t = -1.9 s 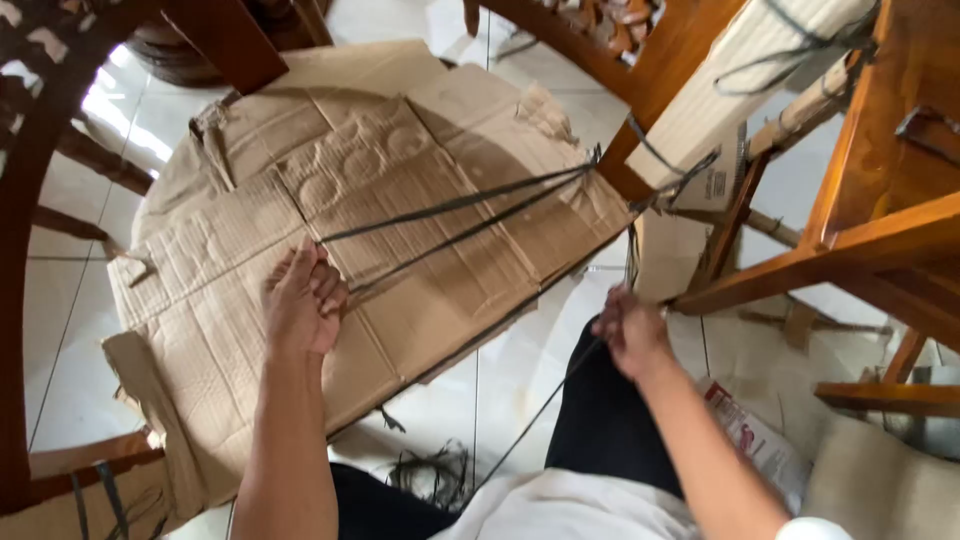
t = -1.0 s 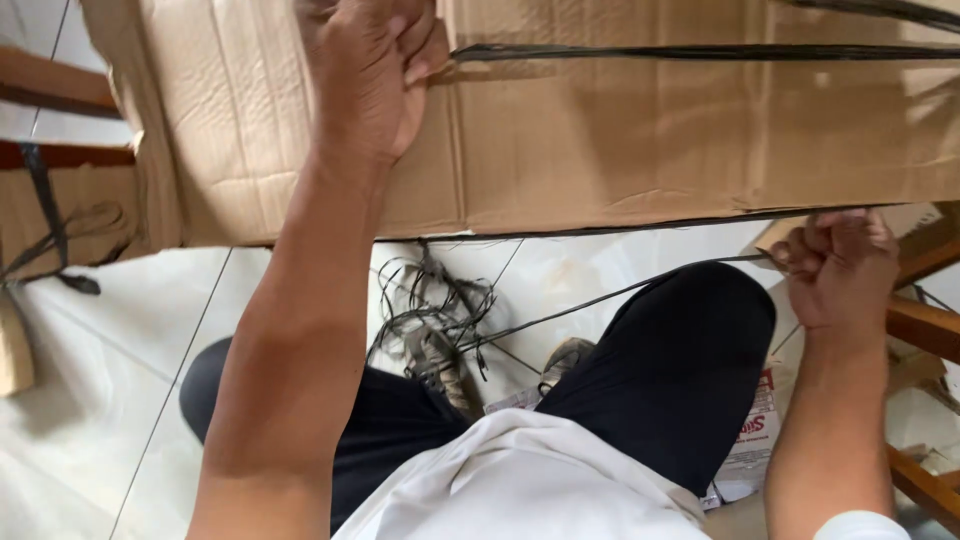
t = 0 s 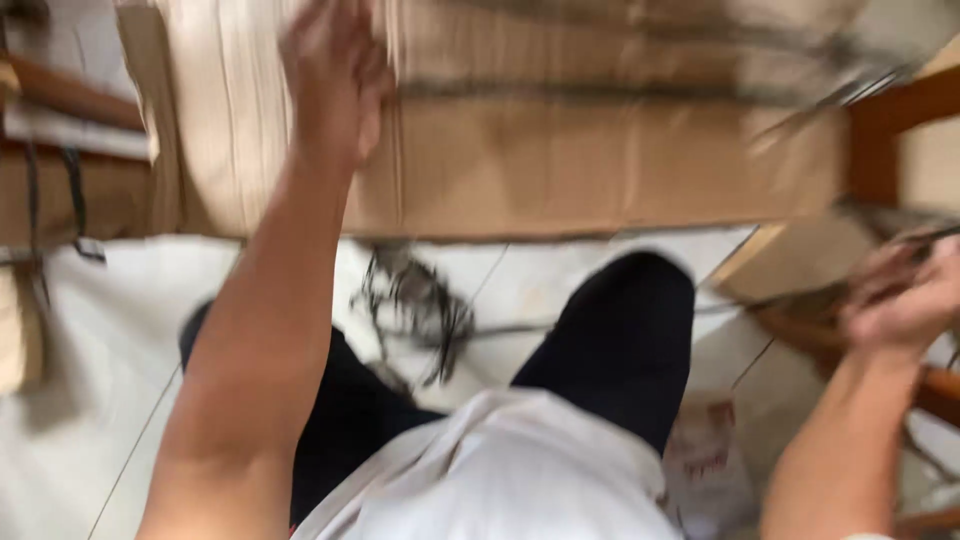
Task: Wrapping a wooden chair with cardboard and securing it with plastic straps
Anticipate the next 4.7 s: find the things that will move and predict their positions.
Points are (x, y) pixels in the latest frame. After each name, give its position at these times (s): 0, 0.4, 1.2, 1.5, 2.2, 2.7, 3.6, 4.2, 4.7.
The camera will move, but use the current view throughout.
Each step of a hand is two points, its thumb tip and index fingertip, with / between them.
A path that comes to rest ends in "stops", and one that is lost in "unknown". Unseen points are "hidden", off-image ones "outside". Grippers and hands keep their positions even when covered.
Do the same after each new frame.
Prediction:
long black plastic strap: (585, 91) (491, 129) (351, 93) (302, 128) (333, 121) (372, 161) (385, 157) (425, 135) (268, 174)
left hand: outside/(343, 33) (210, 51)/(229, 76) (149, 107)/(120, 92) (167, 124)/(135, 112) (243, 137)/(247, 105) (154, 119)/(144, 94) (51, 127)/(90, 158) (96, 124)/(110, 152) (96, 159)/(119, 197)
right hand: (941, 245)/(933, 241) (882, 268)/(870, 262) (356, 118)/outside (406, 141)/(426, 131) (356, 113)/(363, 104) (241, 213)/(232, 207) (600, 290)/(571, 293) (731, 387)/(733, 389) (164, 267)/(152, 79)

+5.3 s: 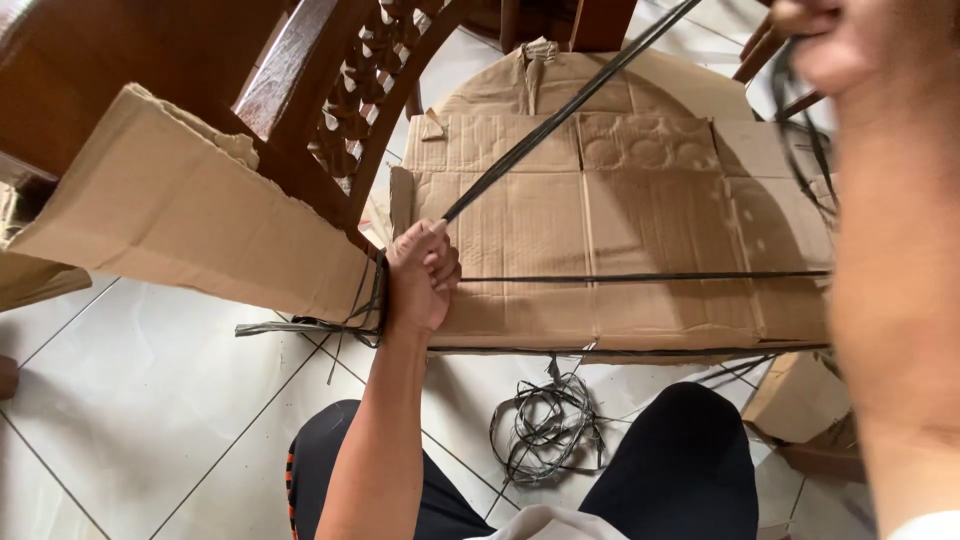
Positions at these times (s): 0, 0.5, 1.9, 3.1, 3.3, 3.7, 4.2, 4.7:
long black plastic strap: (510, 162) (457, 193) (535, 261) (433, 239) (424, 247) (407, 250) stops
left hand: (436, 224)/(432, 249) (408, 212)/(420, 224) (386, 393)/(400, 410) (378, 307)/(377, 255) (338, 295)/(336, 242) (312, 302)/(307, 252) (302, 262)/(321, 235) (353, 278)/(332, 243)
right hand: outside (474, 216)/(473, 225) (452, 264)/(450, 262) (535, 289)/(537, 282) (543, 290)/(543, 281) (538, 290)/(533, 279) (536, 285)/(525, 269) (510, 274)/(494, 257)

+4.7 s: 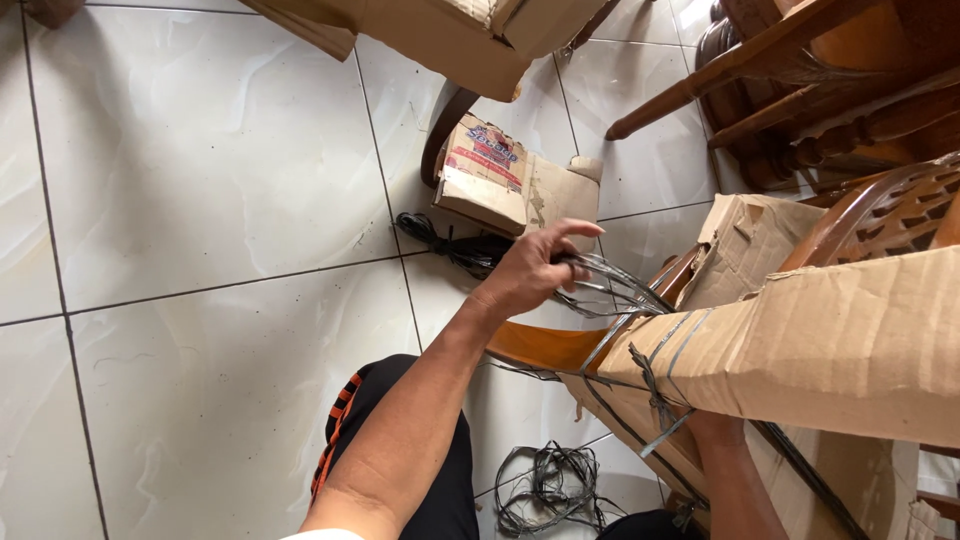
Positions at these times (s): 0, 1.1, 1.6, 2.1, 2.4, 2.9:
long black plastic strap: (622, 288) (625, 271) (637, 247) (625, 230) (616, 228) (621, 277)
left hand: (582, 276)/(598, 231) (559, 237)/(554, 201) (586, 267)/(555, 258) (516, 213)/(526, 225) (491, 195)/(497, 207) (381, 154)/(377, 185)
right hand: (659, 373)/(659, 347) (784, 280)/(764, 286) (722, 254)/(711, 256) (706, 268)/(702, 264) (692, 276)/(694, 267) (759, 348)/(765, 335)

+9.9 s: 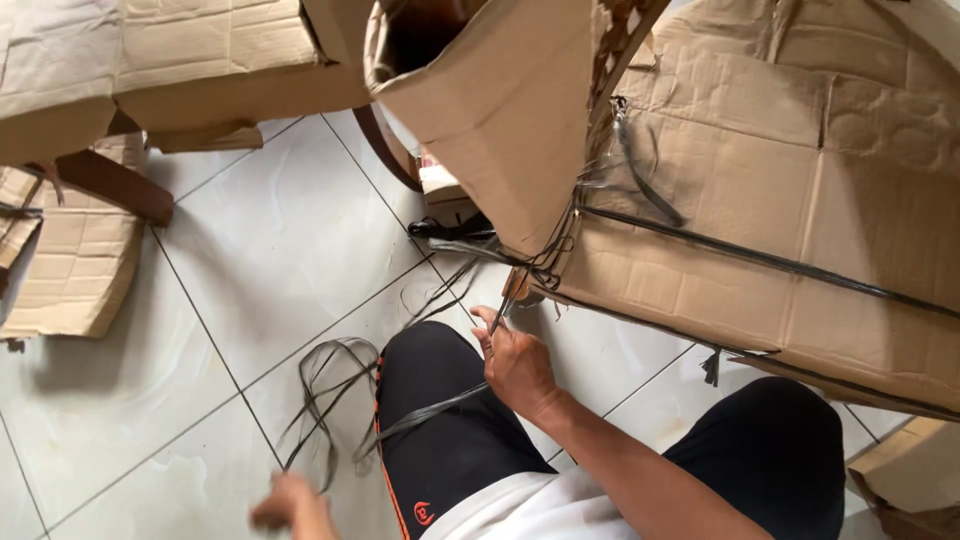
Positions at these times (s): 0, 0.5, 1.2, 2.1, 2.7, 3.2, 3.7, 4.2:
long black plastic strap: (487, 315) (498, 294) (488, 315) (469, 272) (455, 269) (455, 264) (510, 308) (581, 350)
left hand: (271, 472)/(267, 490) (491, 216)/(491, 197) (314, 337)/(307, 328) (489, 275)/(477, 293) (396, 207)/(399, 236) (422, 213)/(416, 230) (499, 337)/(518, 369) (632, 449)/(623, 450)
right hand: (476, 331)/(474, 307) (492, 332)/(485, 318) (491, 339)/(485, 336) (514, 407)/(530, 409) (590, 264)/(574, 219) (568, 241)/(552, 201) (558, 347)/(554, 305) (632, 380)/(624, 396)

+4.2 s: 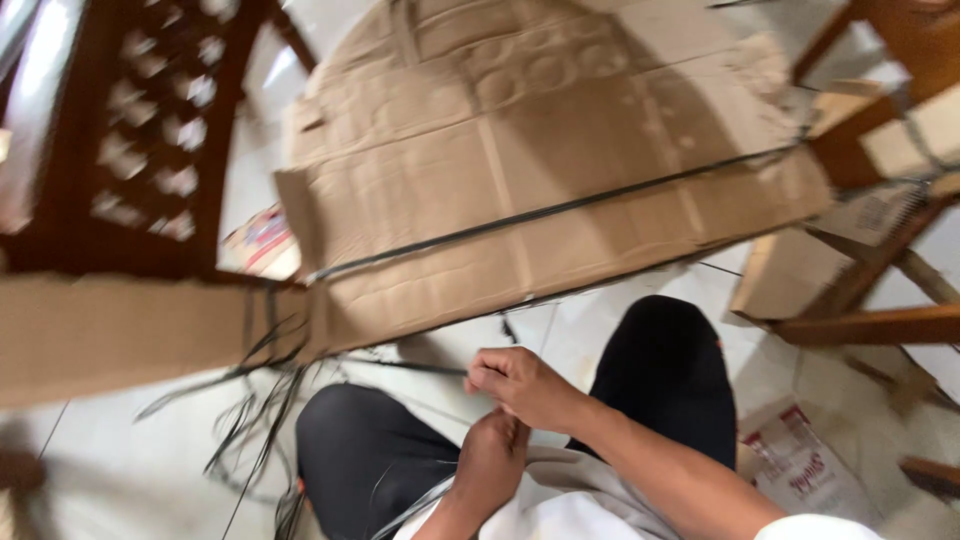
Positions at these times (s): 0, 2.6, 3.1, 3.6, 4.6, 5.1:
long black plastic strap: (435, 369) (572, 353) (579, 368) (584, 381) (585, 394) (778, 341)
left hand: (526, 426)/(521, 431) (726, 373)/(729, 383) (710, 373)/(724, 386) (734, 392)/(723, 415) (766, 394)/(760, 422) (760, 349)/(760, 378)

